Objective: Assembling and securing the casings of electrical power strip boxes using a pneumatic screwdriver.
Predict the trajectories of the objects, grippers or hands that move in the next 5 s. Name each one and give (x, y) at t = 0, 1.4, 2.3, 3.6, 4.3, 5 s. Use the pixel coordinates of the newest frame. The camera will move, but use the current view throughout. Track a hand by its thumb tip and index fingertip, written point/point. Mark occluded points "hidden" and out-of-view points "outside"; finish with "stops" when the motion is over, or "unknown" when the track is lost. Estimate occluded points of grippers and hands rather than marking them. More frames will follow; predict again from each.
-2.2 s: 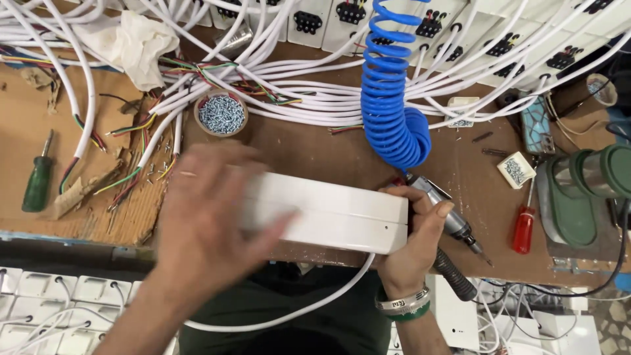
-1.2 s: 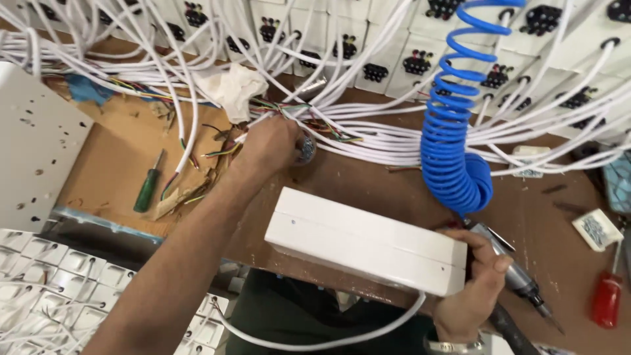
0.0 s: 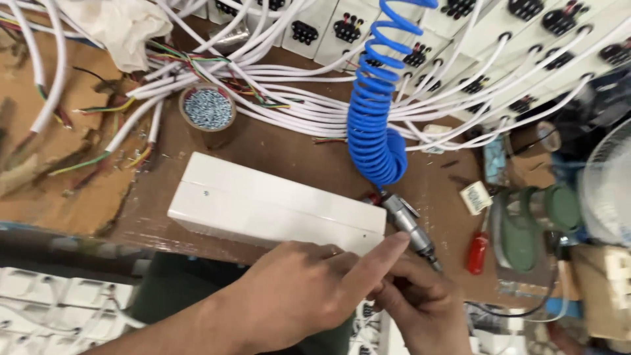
white power strip box with cable: (276, 207) (274, 210) (281, 210) (293, 222) (303, 216) (288, 219)
silver pneumatic screwdriver with blue coiled hose: (410, 227) (410, 227) (410, 227) (410, 227) (415, 207) (501, 199)
left hand: (351, 294)/(392, 229) (360, 275)/(358, 202) (361, 272)/(361, 198) (364, 271)/(377, 207) (372, 263)/(377, 229) (363, 245)/(371, 231)
right hand: (378, 287)/(375, 271) (376, 247)/(380, 235) (379, 251)/(385, 235) (377, 245)/(387, 244) (400, 216)/(414, 215) (424, 200)/(444, 167)

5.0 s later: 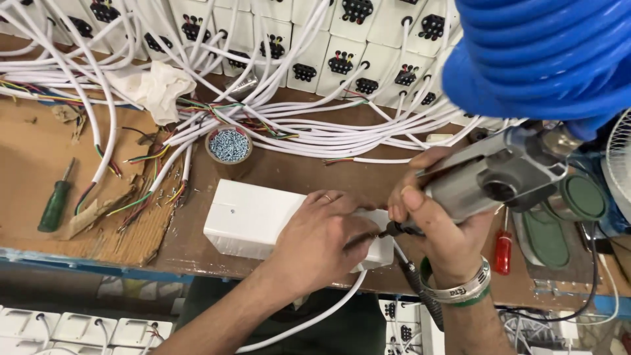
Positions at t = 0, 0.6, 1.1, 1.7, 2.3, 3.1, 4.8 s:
white power strip box with cable: (294, 227) (292, 228) (290, 228) (293, 230) (295, 232) (302, 240) (287, 233)
silver pneumatic screwdriver with blue coiled hose: (478, 182) (456, 191) (449, 188) (441, 218) (445, 213) (498, 187) (432, 236)
left hand: (367, 246)/(373, 232) (367, 246)/(371, 232) (365, 246)/(370, 233) (364, 246)/(371, 234) (365, 246)/(372, 235) (350, 239)/(349, 212) (270, 290)/(285, 256)
right hand: (410, 192)/(424, 162) (384, 204)/(394, 171) (388, 210)/(391, 178) (379, 238)/(384, 218) (382, 238)/(390, 218) (422, 211)/(431, 176) (347, 281)/(338, 270)

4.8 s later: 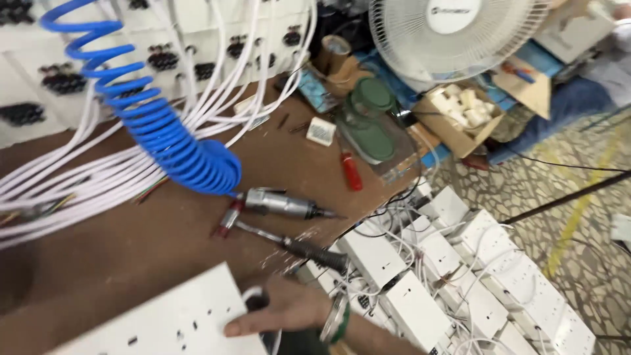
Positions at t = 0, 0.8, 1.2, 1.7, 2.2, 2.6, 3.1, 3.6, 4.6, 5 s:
white power strip box with cable: (163, 325) (165, 313) (168, 295) (126, 310) (130, 306) (67, 347) (79, 340) (86, 336) stops
silver pneumatic screwdriver with blue coiled hose: (284, 205) (284, 205) (284, 205) (284, 205) (284, 205) (284, 205) (284, 197) (318, 209) (312, 209) (311, 211)
left hand: outside/(193, 334) outside outside/(30, 345) outside (1, 340)/outside outside outside outside outside outside
right hand: (234, 337)/(236, 316) (241, 300)/(232, 245) (251, 287)/(243, 242) (254, 294)/(254, 247) (250, 297)/(255, 268) (272, 319)/(258, 277) (287, 214)/(301, 202) (304, 202)/(300, 202) (297, 200)/(297, 198) (297, 203)/(296, 201)

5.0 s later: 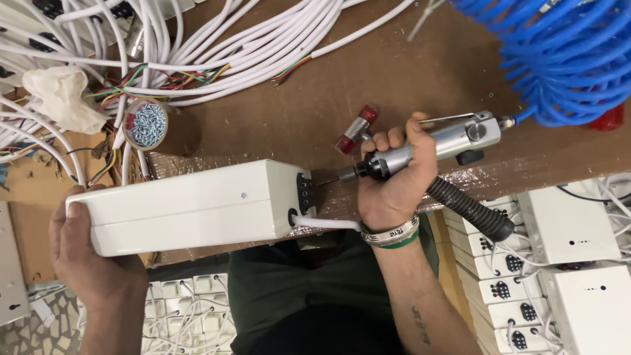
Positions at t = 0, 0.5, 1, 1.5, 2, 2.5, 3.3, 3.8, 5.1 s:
white power strip box with cable: (187, 207) (188, 208) (185, 209) (182, 222) (170, 228) (170, 223) stops
silver pneumatic screwdriver with blue coiled hose: (434, 147) (438, 148) (432, 147) (419, 143) (400, 135) (399, 136) (406, 139) stops
left hand: (72, 206)/(80, 192) (77, 211)/(82, 191) (70, 211)/(81, 196) (68, 238)/(76, 221) (58, 254)/(58, 233) (52, 248)/(59, 232) (54, 245)/(57, 225) (61, 247)/(67, 228) (58, 247)/(66, 234)
right hand: (416, 125)/(418, 119) (418, 125)/(418, 120) (414, 123)/(413, 120) (401, 119)/(401, 119) (380, 114)/(378, 115) (378, 116)/(378, 114) (387, 117)/(384, 116) (386, 121)/(382, 119) (387, 123)/(380, 123)

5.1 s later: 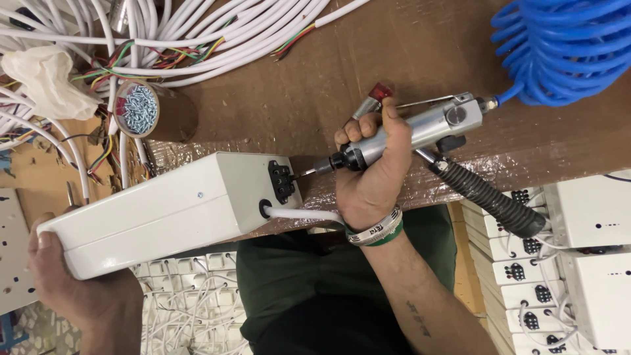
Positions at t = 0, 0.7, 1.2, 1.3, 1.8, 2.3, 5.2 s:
white power strip box with cable: (166, 213) (165, 210) (165, 210) (164, 211) (161, 212) (162, 226) (410, 264)
silver pneumatic screwdriver with blue coiled hose: (414, 132) (407, 139) (406, 136) (406, 134) (401, 134) (424, 68) (537, 46)
left hand: (50, 241)/(59, 227) (47, 239)/(56, 220) (47, 240)/(52, 219) (47, 241)/(57, 225) (46, 244)/(53, 225) (46, 255)/(46, 234) (280, 198)/(335, 190)
right hand: (392, 109)/(385, 108) (393, 114)/(388, 113) (390, 115)/(385, 115) (390, 113)/(384, 116) (385, 115)/(379, 117) (424, 98)/(462, 36) outside

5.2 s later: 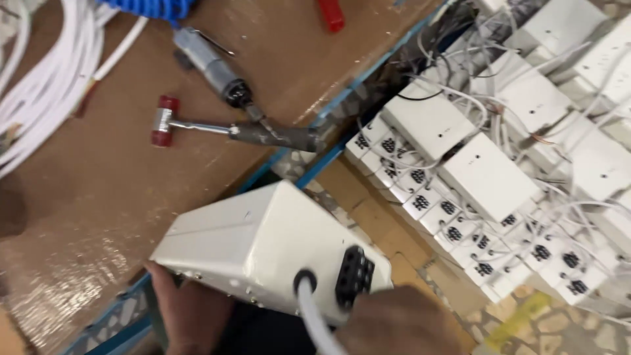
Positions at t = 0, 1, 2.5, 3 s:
white power strip box with cable: (271, 251) (451, 220) (489, 307) (510, 304)
left hand: (155, 256)/(217, 230) (275, 212)/(296, 207) (284, 189)/(300, 193) (284, 188)/(297, 193)
right hand: (350, 332)/(358, 323) (483, 243)/(486, 251) outside outside

